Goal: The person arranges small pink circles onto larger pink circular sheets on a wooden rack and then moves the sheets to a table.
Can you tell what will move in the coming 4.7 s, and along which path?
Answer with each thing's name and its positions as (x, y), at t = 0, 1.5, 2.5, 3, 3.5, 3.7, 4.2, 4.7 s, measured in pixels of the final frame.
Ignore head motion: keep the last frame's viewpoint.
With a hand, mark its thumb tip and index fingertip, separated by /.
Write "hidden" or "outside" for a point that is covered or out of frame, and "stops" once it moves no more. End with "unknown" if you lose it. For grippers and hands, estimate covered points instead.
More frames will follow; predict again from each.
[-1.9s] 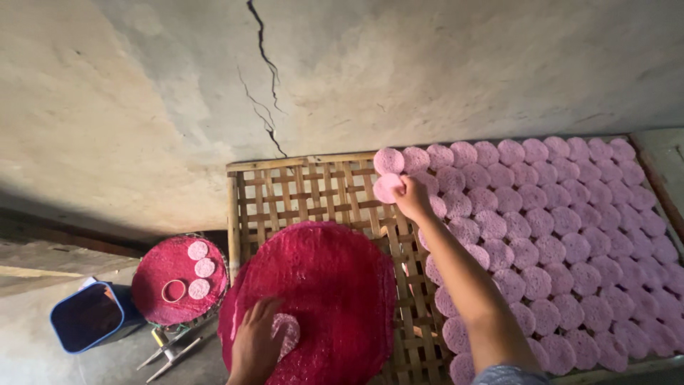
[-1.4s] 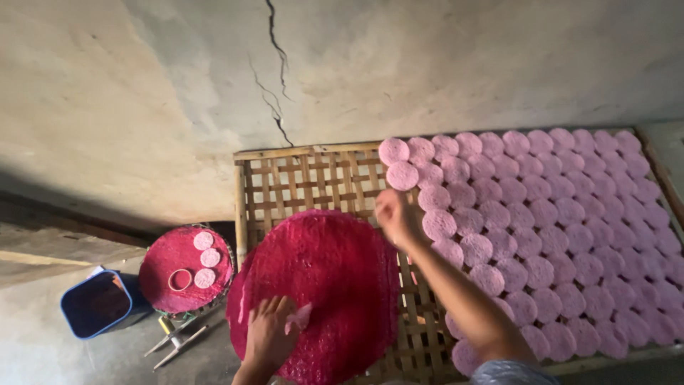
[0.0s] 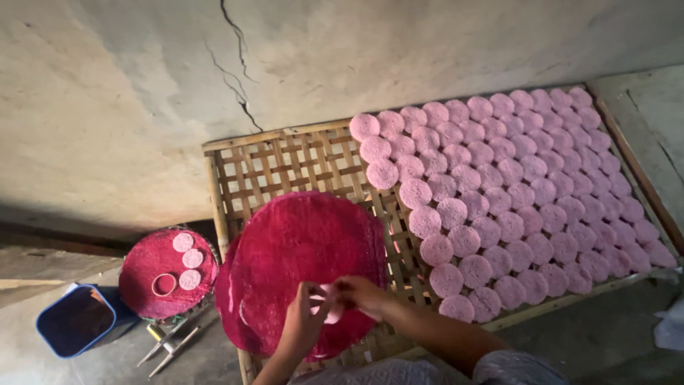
dark red round sheet: (305, 267) (328, 256) (541, 236) stops
small pink disc: (326, 304) (412, 191) stops
small pink disc: hidden hidden (332, 203) (388, 229) (401, 222) (399, 219) (403, 205) (403, 205)
small pink disc: hidden hidden (354, 233) (361, 241) (362, 249) (356, 245) (400, 247) (415, 231)
small pink disc: hidden hidden (381, 295) (381, 295) (381, 295) (381, 295) (366, 284) (372, 278)
left hand: (331, 298)/(320, 291) (335, 303)/(307, 260) (335, 195)/(324, 195) (372, 244)/(359, 225) (356, 249)/(351, 240) (365, 244)/(357, 246) (353, 280)/(338, 251) (367, 280)/(357, 273)
right hand: (332, 292)/(328, 293) (323, 250)/(330, 246) (521, 225)/(530, 222) (394, 226)/(391, 216) (408, 216)/(408, 203) (408, 220)/(409, 208) (408, 243)/(408, 230) (397, 263)/(394, 257)

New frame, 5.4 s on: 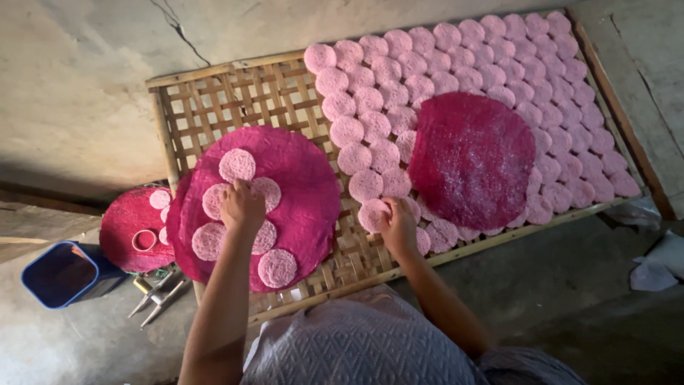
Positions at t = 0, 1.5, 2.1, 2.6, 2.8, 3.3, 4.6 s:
magenta round sheet: (259, 207) (259, 207) (259, 207) (259, 207) (259, 207) (259, 207) (244, 208)
small pink disc: (374, 216) (365, 206) stops
small pink disc: (264, 195) (400, 233) (364, 232) stops
small pink disc: (277, 267) (304, 267) (328, 205) (283, 63) (289, 52) stops
small pink disc: (237, 166) (237, 166) (237, 166) (230, 155) (230, 154) (255, 123) (297, 79)
small pink disc: (216, 201) (216, 201) (216, 201) (216, 201) (216, 201) (216, 201) (282, 148)
left hand: (258, 192)/(245, 184) (297, 267)/(297, 252) (275, 195)/(267, 184) (235, 165)/(217, 151) (226, 161)/(210, 154) (244, 113)/(241, 111) (191, 209)/(196, 203)
right hand: (381, 212)/(383, 199) (404, 230)/(413, 217) (332, 204)/(327, 201) (295, 63)/(297, 52) (300, 52)/(300, 40) (268, 123)/(259, 123) (296, 147)/(295, 135)

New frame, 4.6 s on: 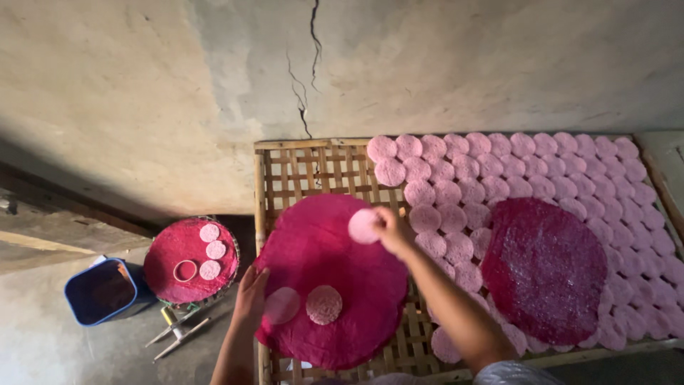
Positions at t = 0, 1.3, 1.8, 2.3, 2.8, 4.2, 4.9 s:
magenta round sheet: (331, 280) (327, 285) (329, 268) (320, 289) (348, 256) (568, 232) (568, 232)
red round sheet with print: hidden (414, 314) (414, 314) (414, 314) (414, 314) (309, 260) (327, 275)
small pink disc: (366, 226) (404, 184) stops
small pink disc: (282, 306) (402, 220) (408, 204) stops
small pink disc: (324, 305) (324, 305) (366, 272) (409, 238) (418, 232) (391, 218) (413, 225)
small pink disc: hidden hidden (396, 245) (396, 245) (396, 245) (396, 245) (363, 232)
left hand: (266, 270)/(269, 264) (278, 328)/(277, 328) (309, 309)/(316, 300) (272, 327)/(278, 329) (332, 309)/(333, 292) (222, 267)/(223, 264) (353, 238)/(349, 219)
right hand: (371, 224)/(371, 213) (407, 217)/(409, 206) (345, 292)/(341, 288) (416, 232)/(417, 227) (354, 295)/(351, 266) (400, 217)/(405, 208) (378, 260)/(381, 254)

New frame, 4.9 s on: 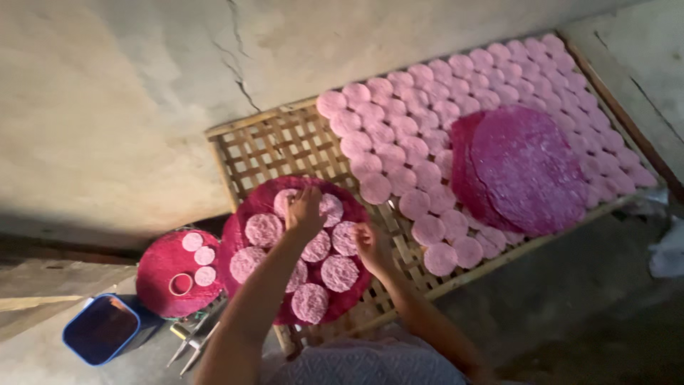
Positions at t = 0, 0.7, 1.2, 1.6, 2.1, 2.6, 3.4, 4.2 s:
red round sheet with print: (299, 251) (299, 251) (307, 263) (312, 256) (312, 256) (312, 256) (316, 255) (307, 255)
small pink disc: (329, 210) (382, 250) (389, 223) (400, 216) stops
small pink disc: (346, 238) (346, 238) (346, 238) (346, 238) (376, 258) (389, 272) (408, 243) (412, 243)
small pink disc: (247, 264) (247, 264) (247, 264) (247, 264) (247, 264) (247, 264) (247, 264) (371, 253)
left hand: (326, 213)/(318, 195) (305, 234)/(294, 220) (229, 241)/(223, 229) (357, 266)/(346, 243) (373, 263)/(364, 247) (353, 282)/(350, 279) (253, 245)/(239, 240) (238, 257)/(241, 249)
right hand: (353, 232)/(356, 226) (393, 245)/(387, 241) (397, 219)/(401, 211) (405, 225)/(415, 205) (379, 267)/(373, 269) (392, 270)/(384, 264) (399, 238)/(408, 226) (376, 254)/(376, 251)

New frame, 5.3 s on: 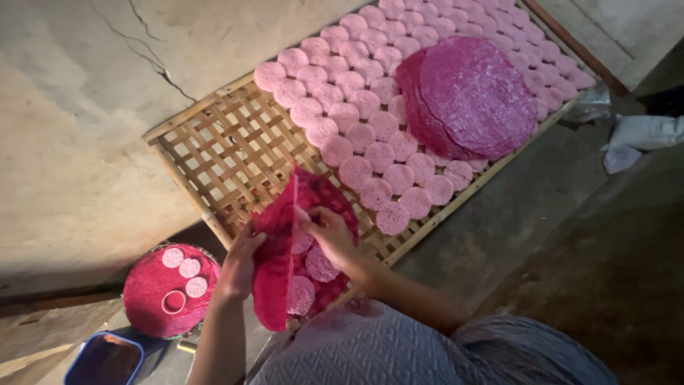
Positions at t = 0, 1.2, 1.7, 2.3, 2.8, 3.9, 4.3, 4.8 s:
red round sheet with print: (299, 246) (275, 246) (227, 294) (166, 228) (137, 219) stops
small pink disc: (302, 219) (404, 231) (374, 263) stops
small pink disc: (260, 191) (260, 191) (247, 221) (238, 114) (217, 96) (164, 84) stops
small pink disc: (286, 233) (286, 233) (286, 233) (286, 233) (222, 216) (226, 224) (164, 213) (240, 129)
small pink disc: (322, 263) (322, 263) (322, 263) (322, 263) (322, 263) (322, 263) (322, 263) (267, 231)
left hand: (262, 234)/(270, 213) (217, 230)/(205, 224) (212, 255)/(228, 222) (117, 235)/(103, 232) (224, 226)/(210, 208) (231, 225)/(230, 209) (178, 217)/(170, 207) (264, 238)/(249, 216)
right hand: (301, 221)/(300, 217) (408, 220)/(418, 203) (244, 230)/(255, 207) (256, 108)/(254, 107) (245, 96)/(241, 85) (235, 195)/(229, 187) (223, 190)/(224, 201) (252, 126)/(248, 112)

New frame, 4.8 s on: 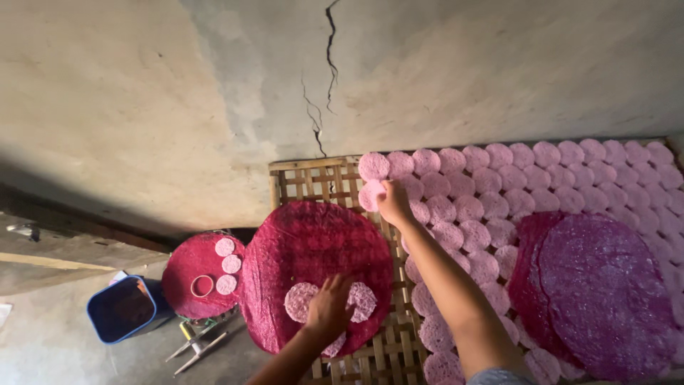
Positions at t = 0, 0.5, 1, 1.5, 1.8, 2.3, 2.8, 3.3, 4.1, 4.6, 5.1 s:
red round sheet with print: (316, 278) (316, 278) (316, 278) (316, 278) (316, 278) (322, 287) (324, 285) (323, 303) (310, 281) (297, 287) (297, 299)
small pink disc: (373, 196) (384, 193) (384, 193) (384, 193) (384, 193) (390, 194) (385, 210) stops
small pink disc: (360, 302) (372, 306) (345, 327) (378, 236) (388, 223) (391, 237) stops
small pink disc: (302, 302) (302, 302) (302, 302) (302, 302) (302, 302) (302, 302) (316, 295) (330, 288) (408, 223) (397, 237) (397, 237)
small pink disc: (335, 343) (335, 343) (335, 343) (335, 343) (335, 343) (335, 343) (335, 343) (335, 343) (335, 343) (331, 303) (371, 270)
left hand: (355, 306)/(350, 278) (367, 309)/(367, 282) (346, 324)/(339, 316) (333, 301)/(321, 276) (266, 334)/(241, 317) (285, 334)/(281, 327) (301, 333)/(303, 313) (281, 317)/(300, 300) (281, 316)/(286, 309) (300, 319)/(310, 309) (273, 317)/(281, 300)
right hand: (380, 195)/(383, 182) (370, 259)/(368, 249) (375, 260)/(375, 257) (391, 230)/(389, 225) (398, 215)/(402, 201) (401, 187)/(405, 179) (307, 312)/(311, 282) (326, 292)/(326, 279) (416, 220)/(424, 202) (330, 314)/(331, 301) (374, 277)/(365, 276)

